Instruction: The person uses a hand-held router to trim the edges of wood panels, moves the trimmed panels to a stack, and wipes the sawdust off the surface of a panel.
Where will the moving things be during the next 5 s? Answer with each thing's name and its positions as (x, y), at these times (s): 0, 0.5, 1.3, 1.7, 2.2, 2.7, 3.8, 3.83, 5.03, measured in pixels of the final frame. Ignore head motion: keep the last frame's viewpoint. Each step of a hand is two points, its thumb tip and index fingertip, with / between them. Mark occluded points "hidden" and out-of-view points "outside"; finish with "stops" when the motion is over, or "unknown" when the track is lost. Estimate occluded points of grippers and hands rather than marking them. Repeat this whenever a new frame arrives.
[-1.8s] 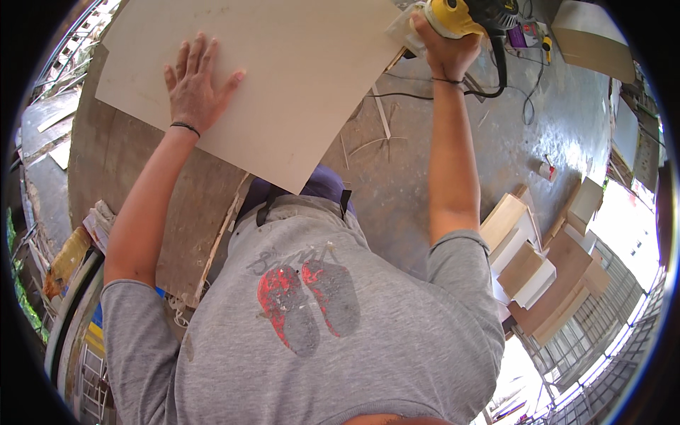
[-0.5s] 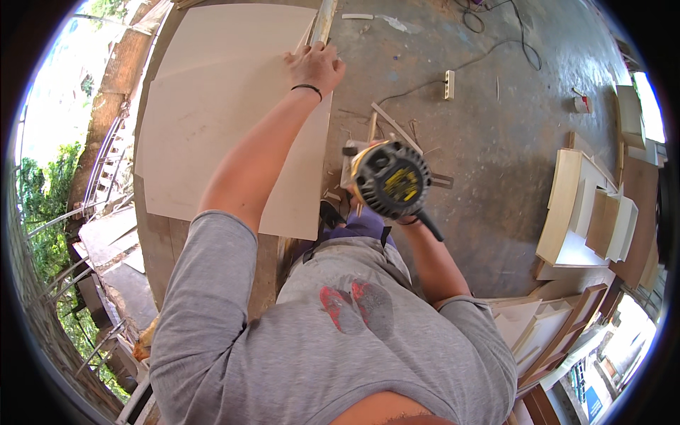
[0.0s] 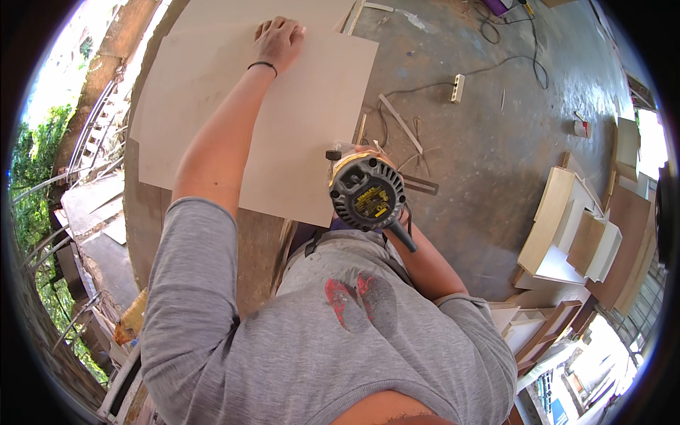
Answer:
yellow and black hand router: (364, 189) (382, 143) (404, 11) (449, 24) (425, 133) (379, 155) (407, 1) outside (395, 57)
left hand: (301, 30)/(297, 27) (305, 32)/(301, 28) (303, 37)/(299, 34) (307, 47)/(298, 31) (364, 58)/(359, 47) (309, 39)/(305, 32) (309, 42)/(304, 33) (309, 42)/(304, 33) (260, 160)/(241, 129)
right hand: (353, 174)/(358, 152) (350, 153)/(357, 130) (368, 36)/(390, 15) (403, 42)/(419, 27) (373, 150)/(393, 116) (343, 164)/(357, 128) (372, 27)/(393, 10) (374, 23)/(395, 7) (355, 90)/(372, 65)

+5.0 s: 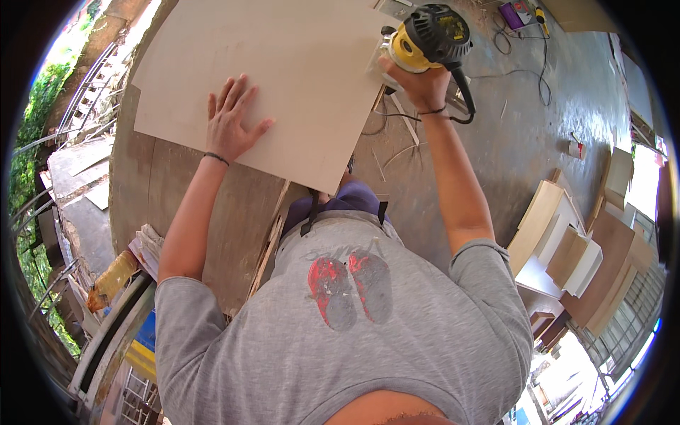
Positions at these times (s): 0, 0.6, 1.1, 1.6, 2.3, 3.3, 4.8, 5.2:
yellow and black hand router: (425, 40) (394, 118) (375, 165) (356, 188) (465, 246) (519, 209) (548, 175) (555, 157)
plain off-white wood panel: (260, 85) (258, 86) (257, 83) (265, 71) (269, 72) (252, 71) outside outside
left hand: (267, 120)/(254, 86) (276, 107)/(258, 72) (280, 101)/(261, 67) (284, 97)/(263, 63) (338, 166)/(338, 133) (204, 131)/(208, 131) unknown
right hand: (381, 64)/(401, 44) (348, 141)/(362, 121) (333, 179)/(342, 162) (322, 197)/(329, 187) (427, 227)/(466, 225) (499, 197)/(517, 194) (535, 160)/(547, 165) (542, 140)/(554, 150)

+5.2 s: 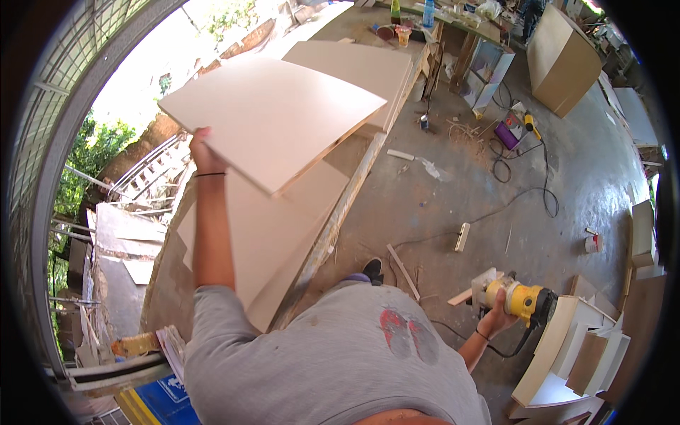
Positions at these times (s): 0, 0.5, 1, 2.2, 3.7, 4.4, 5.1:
yellow and black hand router: (521, 300) (524, 328) (527, 322) (503, 364) (325, 320) (317, 300) (315, 324)
plain off-white wood panel: (274, 115) (329, 74) (335, 82) hidden hidden hidden hidden
off-white wood panel with brown streak: (266, 228) (266, 228) (266, 228) (262, 260) (257, 265) (255, 264) hidden
left hand: (208, 128)/(216, 112) (295, 91)/(301, 83) (303, 82)/(275, 90) (255, 305)/(254, 312) (266, 320)/(262, 295) (272, 324)/(264, 291) unknown
right hand: (503, 289)/(523, 290) (512, 313)/(527, 322) (512, 309)/(528, 315) (481, 361)/(506, 352) (299, 331)/(306, 318) (289, 315)/(304, 298) (287, 333)/(295, 322)

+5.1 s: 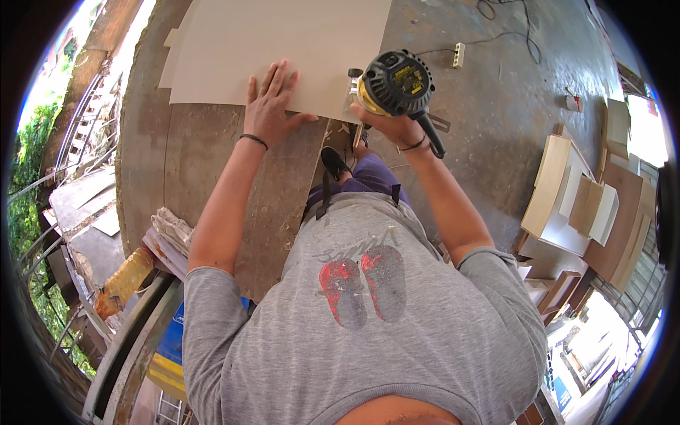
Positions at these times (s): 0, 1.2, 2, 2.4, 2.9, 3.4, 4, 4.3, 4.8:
yellow and black hand router: (393, 85) (445, 142) (385, 97) (396, 49) (405, 4) outside outside outside outside
off-white wood panel with brown streak: hidden (286, 31) (282, 38) (285, 35) (289, 33) (292, 30) (293, 24) (294, 18) (295, 10)
right hand: (352, 112)/(359, 93) (403, 144)/(415, 129) (348, 119)/(355, 99) (362, 72)/(368, 58) (371, 29)/(382, 11) outside outside outside outside

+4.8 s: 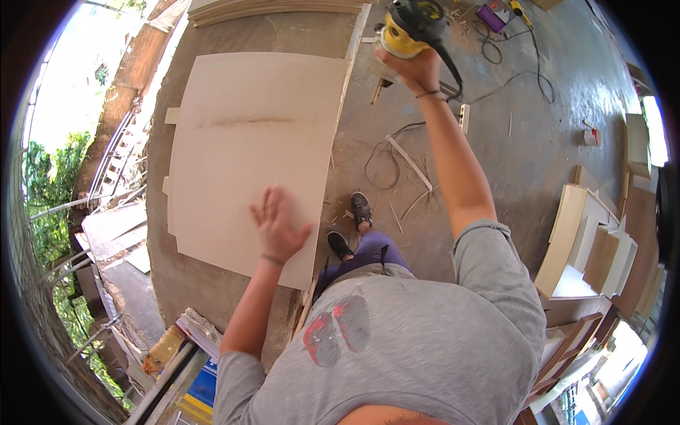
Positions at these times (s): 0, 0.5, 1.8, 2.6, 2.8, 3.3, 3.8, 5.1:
yellow and black hand router: (410, 28) (503, 174) (434, 235) (355, 221) (356, 212) (387, 145) (411, 81) (519, 240)
off-white wood panel with brown streak: (255, 165) (247, 164) (257, 179) (254, 190) (256, 187) (261, 184) (263, 181) (245, 148)
left hand: (310, 219)/(286, 192) (333, 75)/(324, 57) (311, 218)/(309, 198) (294, 217)/(295, 197) (304, 217)/(303, 196) (324, 230)/(311, 199) (320, 232)/(308, 201) (330, 234)/(337, 214)
right hand: (379, 54)/(397, 37) (468, 173)/(488, 157) (388, 237)/(411, 220) (314, 226)/(321, 218) (317, 218)/(323, 211) (342, 167)/(360, 149) (373, 105)/(396, 85) (489, 232)/(517, 224)

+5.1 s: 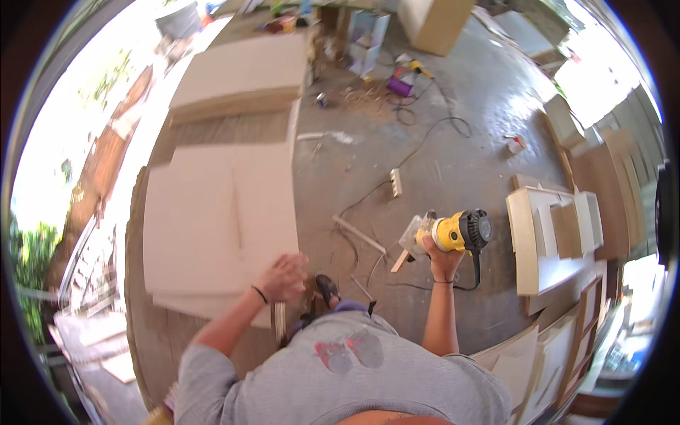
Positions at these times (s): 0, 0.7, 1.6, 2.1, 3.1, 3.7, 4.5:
yellow and black hand router: (455, 232) (310, 219) (308, 225) (308, 254) (321, 294) (331, 284) (309, 239)
off-white wood panel with brown streak: (221, 223) (225, 230) (228, 244) (226, 242) (222, 239) (221, 232) hidden
left hand: (301, 291)/(303, 273) (268, 298)/(247, 258) (270, 297)/(250, 258) unknown
right hand: (426, 237)/(448, 222) (293, 249)/(295, 232) (286, 255)/(293, 236) (286, 281)/(290, 263) (297, 315)/(300, 297) (307, 304)/(310, 290) (287, 265)/(288, 248)

